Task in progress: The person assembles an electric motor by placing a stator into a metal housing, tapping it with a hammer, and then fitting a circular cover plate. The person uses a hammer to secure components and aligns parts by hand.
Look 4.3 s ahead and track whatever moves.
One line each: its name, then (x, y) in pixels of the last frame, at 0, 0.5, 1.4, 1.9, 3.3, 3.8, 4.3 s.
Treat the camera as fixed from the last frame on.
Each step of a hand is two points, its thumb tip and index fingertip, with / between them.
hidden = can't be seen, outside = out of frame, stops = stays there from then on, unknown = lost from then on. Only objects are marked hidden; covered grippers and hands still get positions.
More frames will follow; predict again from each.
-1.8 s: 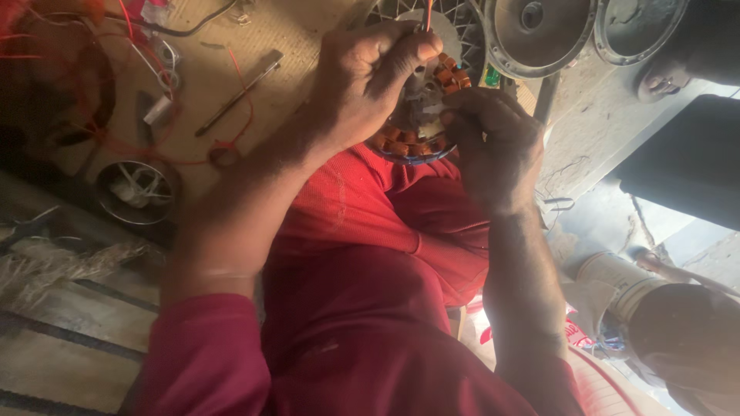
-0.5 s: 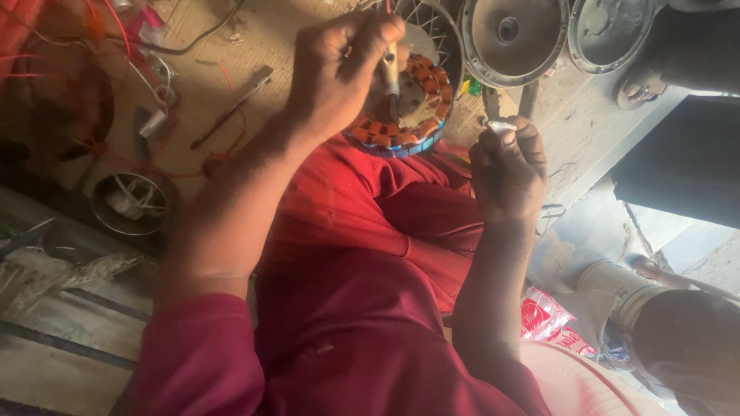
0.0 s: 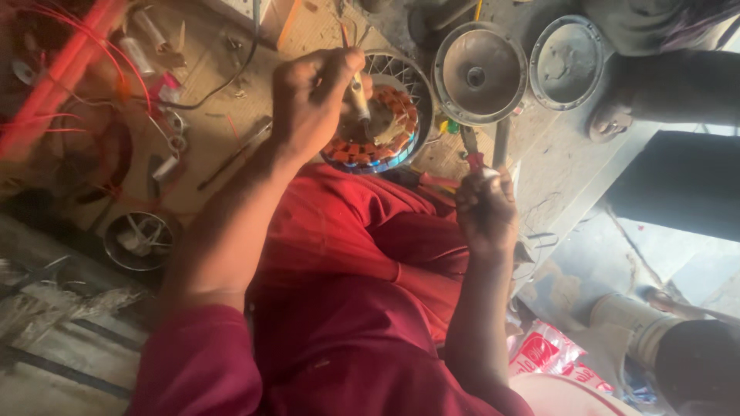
copper-wound stator with shaft: (372, 125) (233, 111) (275, 113) (297, 124) stops
round metal motor housing dish: (479, 73) (479, 73) (479, 73) (479, 73) (535, 252) stops
small white scrap of sandpaper: (489, 173) (514, 183) (497, 184) (510, 198) hidden hidden hidden
left hand: (355, 53)/(363, 63) (220, 68)/(210, 59) (278, 123)/(272, 113) (487, 104)/(459, 112) (477, 273)/(478, 260) (479, 271)/(482, 256) (476, 269)/(476, 259)
right hand: (494, 180)/(496, 169) (522, 191)/(520, 185) (503, 189)/(502, 184) (516, 207)/(530, 189) (508, 257)/(514, 250) (510, 249)/(513, 246) (504, 252)/(505, 246)

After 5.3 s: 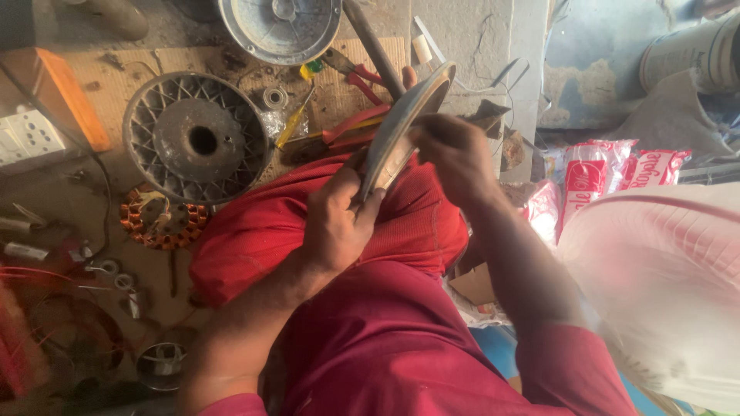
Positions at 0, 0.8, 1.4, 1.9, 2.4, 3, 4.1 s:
round metal motor housing dish: (405, 132) (427, 140) (418, 140) (415, 138) (416, 141) (416, 125) (421, 139)
small white scrap of sandpaper: hidden (509, 45) hidden hidden hidden (480, 123) hidden
left hand: (381, 189)/(373, 170) (408, 202)/(389, 166) (393, 193)/(388, 170) (395, 192)/(386, 172) (394, 191)/(385, 170) (378, 181)/(364, 175) (390, 196)/(381, 180)
right hand: (417, 139)/(414, 131) (494, 33)/(494, 25) (440, 148)/(438, 133) (420, 144)/(419, 136) (428, 139)/(426, 131) (450, 136)/(453, 133) (437, 143)/(436, 133)

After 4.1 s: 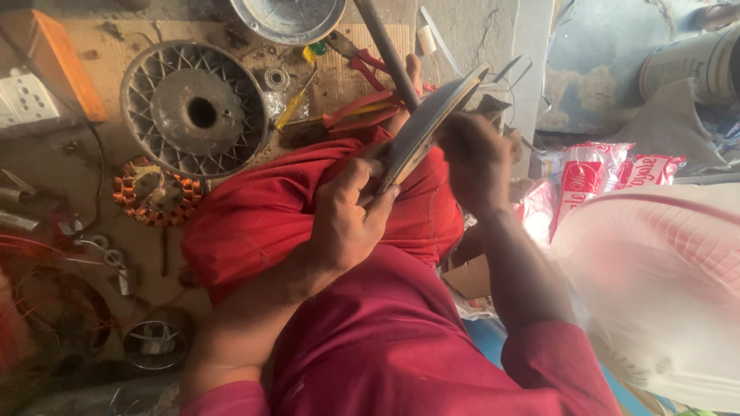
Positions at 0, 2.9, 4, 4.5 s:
round metal motor housing dish: (430, 127) (208, 108) hidden outside
left hand: (396, 185)/(388, 167) (174, 191)/(151, 185) (68, 345)/(57, 349) (103, 289)/(86, 298)
right hand: (445, 133)/(444, 122) (352, 80)/(343, 75) outside (390, 91)/(382, 73)

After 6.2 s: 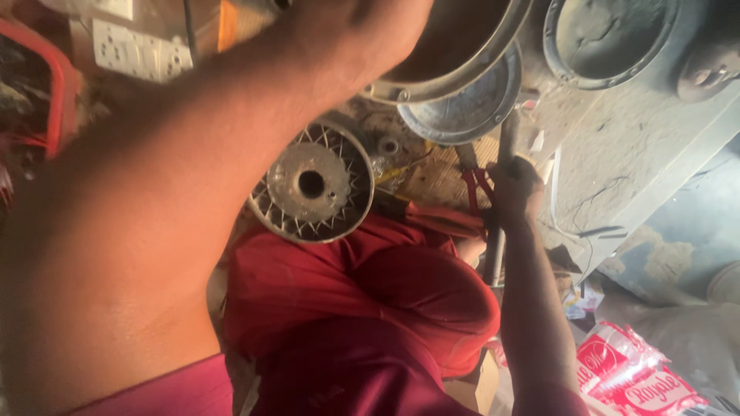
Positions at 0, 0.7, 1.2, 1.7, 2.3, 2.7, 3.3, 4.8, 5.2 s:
metal-handled hammer: (504, 173) (511, 170) (568, 191) (430, 117) (441, 108) (443, 113) (436, 104) (439, 96) (447, 108)
right hand: (493, 167)/(503, 167) (493, 154)/(504, 156) (538, 239)/(541, 201) (409, 138)/(442, 79) (417, 109)/(444, 62) (420, 143)/(431, 135) (420, 111)/(433, 77) (430, 118)/(441, 81) (427, 124)/(452, 77)

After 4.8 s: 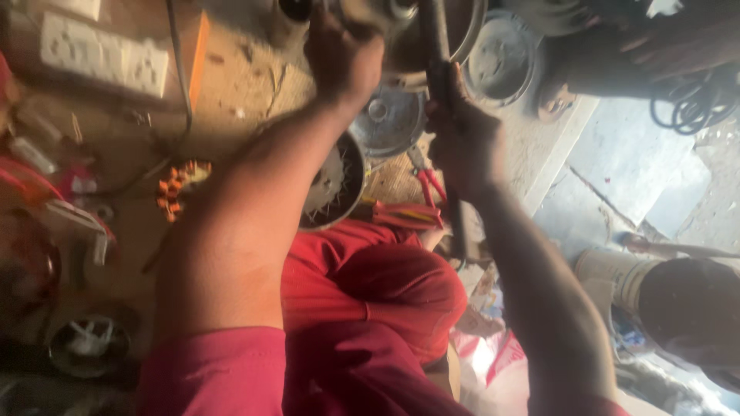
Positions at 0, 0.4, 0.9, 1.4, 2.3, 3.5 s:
copper-wound stator with shaft: (182, 188) (182, 188) (182, 188) (182, 188) (182, 188) (188, 235)
metal-handled hammer: (443, 92) (454, 99) (446, 100) (453, 92) (553, 178) (389, 168)
left hand: (359, 29)/(335, 13) (357, 29)/(332, 12) (361, 28)/(340, 12) (363, 30)/(334, 11) (369, 7)/(317, 5) (140, 284)/(148, 294)
right hand: (444, 107)/(444, 80) (446, 110)/(456, 76) (442, 113)/(443, 85) (439, 113)/(453, 75) (538, 213)/(556, 159) (395, 205)/(330, 196)

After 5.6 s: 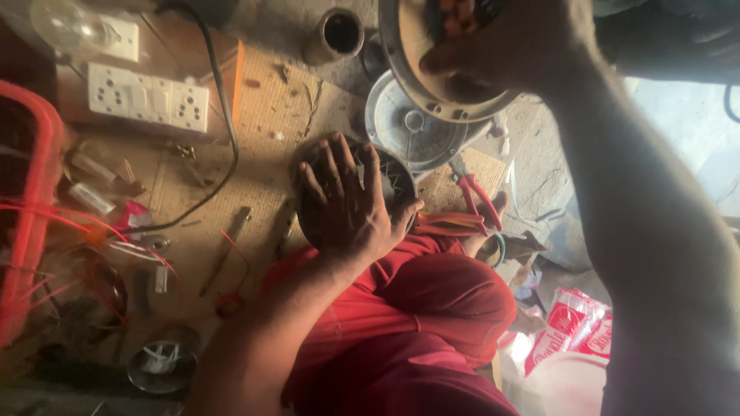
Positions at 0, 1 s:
copper-wound stator with shaft: (465, 14) (463, 44)
metal-handled hammer: (476, 134) (459, 163)
right hand: (422, 67)/outside (420, 189)/(420, 189)

